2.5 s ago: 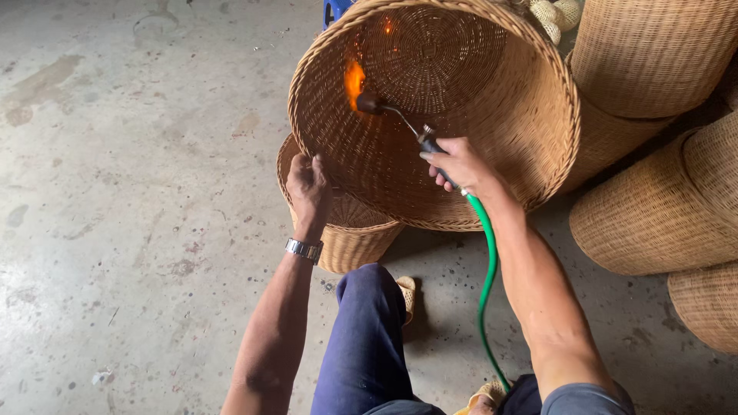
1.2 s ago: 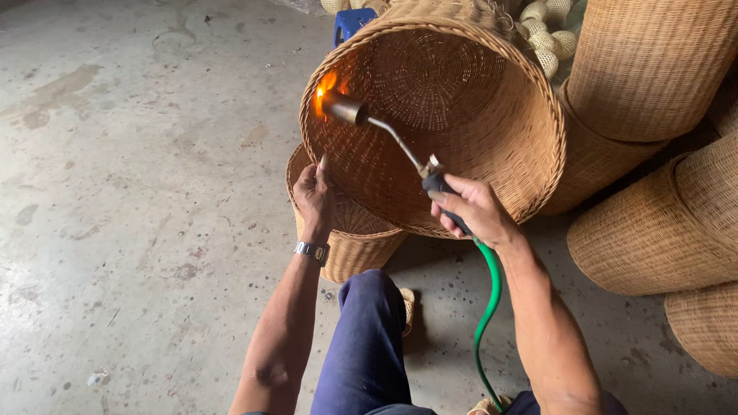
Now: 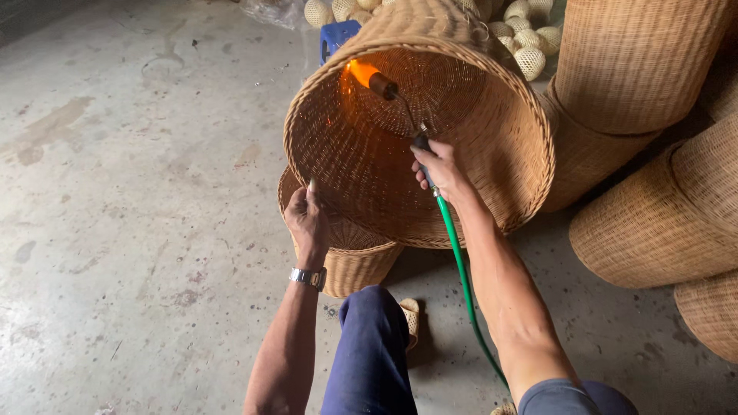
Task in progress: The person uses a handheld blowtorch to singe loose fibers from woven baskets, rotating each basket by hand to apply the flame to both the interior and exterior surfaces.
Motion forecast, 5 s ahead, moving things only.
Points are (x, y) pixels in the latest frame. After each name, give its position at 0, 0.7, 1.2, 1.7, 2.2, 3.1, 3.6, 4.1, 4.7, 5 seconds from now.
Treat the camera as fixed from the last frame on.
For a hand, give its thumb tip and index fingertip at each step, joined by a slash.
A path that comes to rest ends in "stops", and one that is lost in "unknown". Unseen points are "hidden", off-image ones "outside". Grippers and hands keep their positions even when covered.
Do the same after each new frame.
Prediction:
large woven wicker basket: (419, 127) (405, 120) (402, 110) (414, 117) (416, 121) (417, 112) (426, 118) (429, 124) (426, 120) (419, 118)
gas blowtorch with green hose: (416, 131) (446, 151) (394, 137) (394, 127) (421, 139) (436, 146) (421, 98) (425, 109) (418, 151) (436, 135)
left hand: (311, 185)/(320, 197) (300, 173)/(313, 181) (306, 180)/(317, 197) (314, 188)/(321, 209) (316, 185)/(324, 203) (317, 178)/(319, 170) (324, 179)/(327, 178) (327, 183)/(326, 179) (325, 171)/(327, 168) (321, 171)/(320, 173)
right hand: (414, 149)/(411, 152) (443, 179)/(443, 183) (392, 158)/(396, 165) (398, 151)/(394, 151) (422, 171)/(417, 164) (432, 174)/(429, 167) (415, 111)/(411, 116) (419, 124)/(417, 127) (416, 180)/(415, 181) (426, 153)/(427, 158)

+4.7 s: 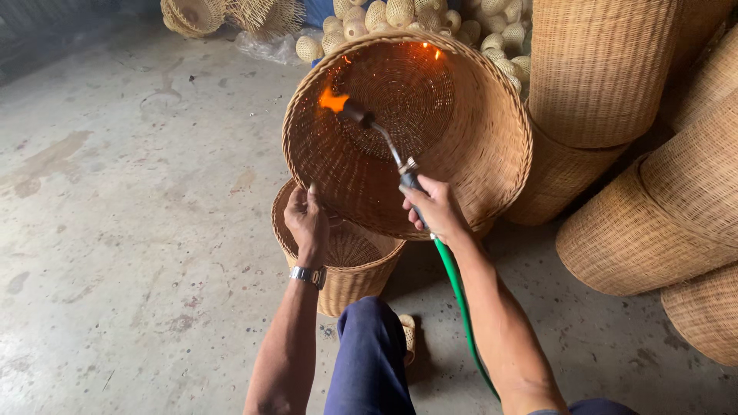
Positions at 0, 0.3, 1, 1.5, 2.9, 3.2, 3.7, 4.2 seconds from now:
large woven wicker basket: (407, 135) (401, 133) (402, 124) (405, 126) (457, 118) (466, 139) (468, 169) (505, 186)
gas blowtorch with green hose: (400, 164) (419, 149) (409, 148) (440, 152) (689, 291) (692, 278) (693, 109) (683, 125)
left hand: (312, 186)/(314, 183) (309, 186)/(308, 188) (311, 181)/(315, 182) (313, 184)/(312, 185) (346, 105)/(345, 60) (372, 97)/(374, 61) (411, 115)/(432, 68) (535, 140)/(572, 102)
right hand: (400, 191)/(399, 193) (409, 166)/(411, 171) (410, 175)/(408, 168) (428, 189)/(425, 184) (660, 321)/(658, 312) (659, 305)/(655, 302) (617, 158)/(665, 164) (623, 181)/(674, 184)

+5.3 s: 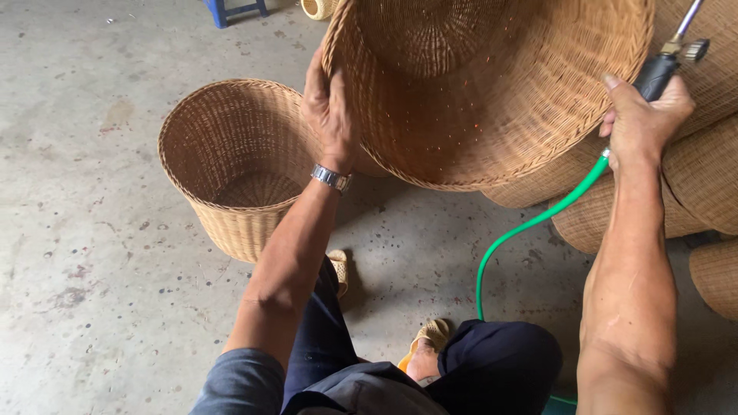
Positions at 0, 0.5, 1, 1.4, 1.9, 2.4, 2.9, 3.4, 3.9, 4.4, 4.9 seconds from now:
large woven wicker basket: (484, 75) (409, 75) (412, 94) (415, 98) (401, 92) (401, 74) (395, 44) (394, 35) (409, 28) (409, 36) (409, 25)
gas blowtorch with green hose: (673, 44) (562, 93) (584, 257) (461, 213) (435, 163) (406, 129) (407, 86) (425, 77) (444, 94) (457, 101) (440, 76)
left hand: (335, 70)/(320, 44) (304, 107)/(285, 82) (326, 130)/(323, 97) (328, 137)/(323, 104) (297, 141)/(282, 113) (298, 138)/(285, 114) (297, 129)/(283, 108) (302, 117)/(285, 94) (317, 94)/(296, 63) (320, 99)/(303, 67) (319, 92)/(301, 58)
right hand: (607, 82)/(629, 85) (523, 120)/(539, 124) (578, 284)/(573, 279) (455, 230)/(462, 232) (434, 187)/(440, 195) (412, 149)/(421, 155) (415, 105)/(420, 108) (427, 97)/(426, 90) (447, 112)/(447, 111) (458, 129)/(456, 133) (435, 92)/(437, 98)

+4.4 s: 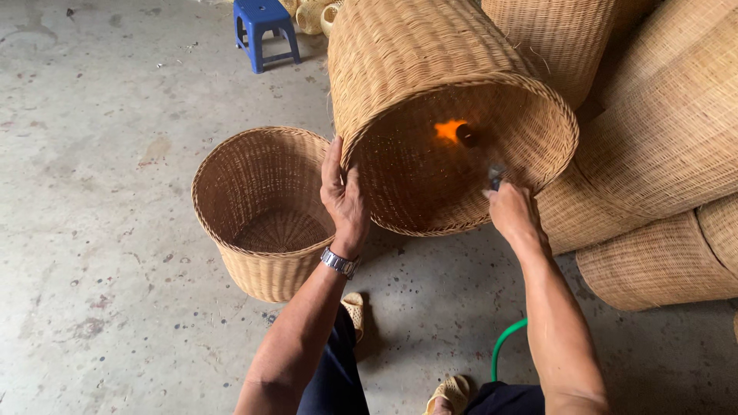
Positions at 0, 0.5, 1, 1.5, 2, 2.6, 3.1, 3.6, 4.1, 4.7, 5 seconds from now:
large woven wicker basket: (447, 115) (448, 105) (448, 92) (445, 89) (438, 79) (437, 90) (433, 88) (431, 90) (419, 92) stops
gas blowtorch with green hose: (491, 168) (472, 138) (475, 98) (440, 78) (452, 75) (393, 84) (404, 81) (412, 112) (410, 142) (426, 154) (432, 168)
left hand: (351, 171)/(337, 142) (351, 165)/(336, 134) (340, 109)/(324, 79) (339, 90)/(326, 64) (326, 70)/(315, 44) (324, 84)/(315, 58) (320, 96)/(310, 68) (320, 104)/(307, 76) (304, 107)/(295, 84) (300, 116)/(289, 92) (301, 119)/(290, 95)
right hand: (491, 198)/(488, 200) (466, 154)/(468, 159) (463, 111)/(460, 114) (441, 97)/(438, 95) (440, 99)/(436, 99) (401, 95)/(397, 99) (407, 97)/(408, 98) (412, 129)/(411, 134) (416, 156)/(413, 160) (434, 172)/(437, 177) (440, 187)/(441, 184)

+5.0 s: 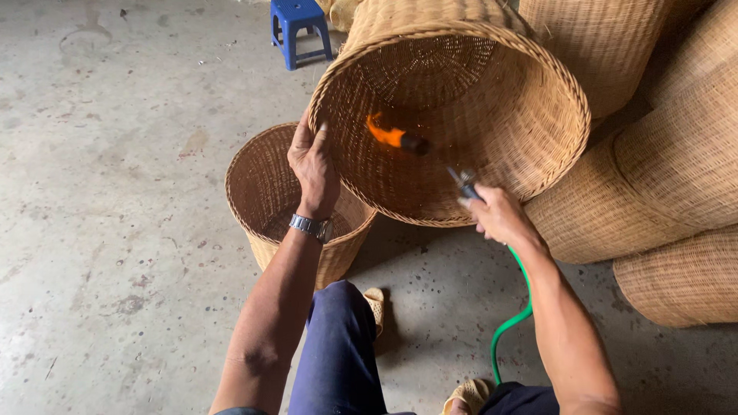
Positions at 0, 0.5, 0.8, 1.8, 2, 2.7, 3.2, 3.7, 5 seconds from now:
large woven wicker basket: (447, 106) (450, 109) (445, 115) (447, 105) (445, 94) (431, 33) (419, 16) (433, 39) (455, 57)
gas blowtorch with green hose: (459, 180) (438, 131) (451, 165) (441, 178) (444, 161) (441, 79) (454, 66) (520, 123) (467, 85)
left hand: (326, 126)/(315, 101) (326, 136)/(314, 110) (326, 139)/(314, 115) (319, 142)/(299, 124) (318, 134)/(299, 116) (316, 76)/(310, 57) (316, 76)/(304, 59) (329, 87)/(318, 69) (353, 125)/(336, 104)
right hand: (467, 201)/(467, 197) (449, 155)/(444, 143) (459, 186)/(456, 189) (457, 207)/(450, 208) (458, 193)/(453, 193) (445, 117)/(444, 105) (449, 101)/(448, 97) (499, 147)/(493, 144) (454, 88)/(462, 86)

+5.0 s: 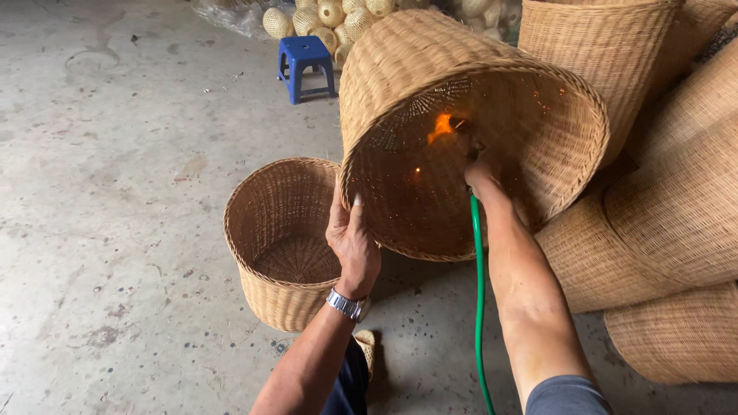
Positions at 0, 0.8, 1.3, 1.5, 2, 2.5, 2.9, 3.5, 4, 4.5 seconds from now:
large woven wicker basket: (467, 138) (476, 151) (474, 167) (472, 168) (461, 176) (463, 163) (512, 182) (645, 320) (604, 330) (591, 332)
gas blowtorch with green hose: (473, 148) (433, 157) (466, 208) (475, 239) (596, 336) (636, 282) (683, 260) outside outside (701, 322)
left hand: (358, 197)/(342, 173) (355, 203)/(342, 177) (351, 204)/(339, 179) (345, 203)/(333, 178) (340, 203)/(328, 179) (344, 172)/(332, 148) (367, 141)/(365, 114) (445, 278)/(454, 254) (440, 312)/(446, 292) (432, 323)/(437, 299)
right hand: (459, 150)/(468, 147) (434, 160)/(435, 165) (469, 231)/(466, 229) (488, 265)/(489, 266) (595, 380)/(609, 351) (609, 328)/(614, 308) (613, 269)/(630, 276) outside outside (680, 364)/(713, 377)

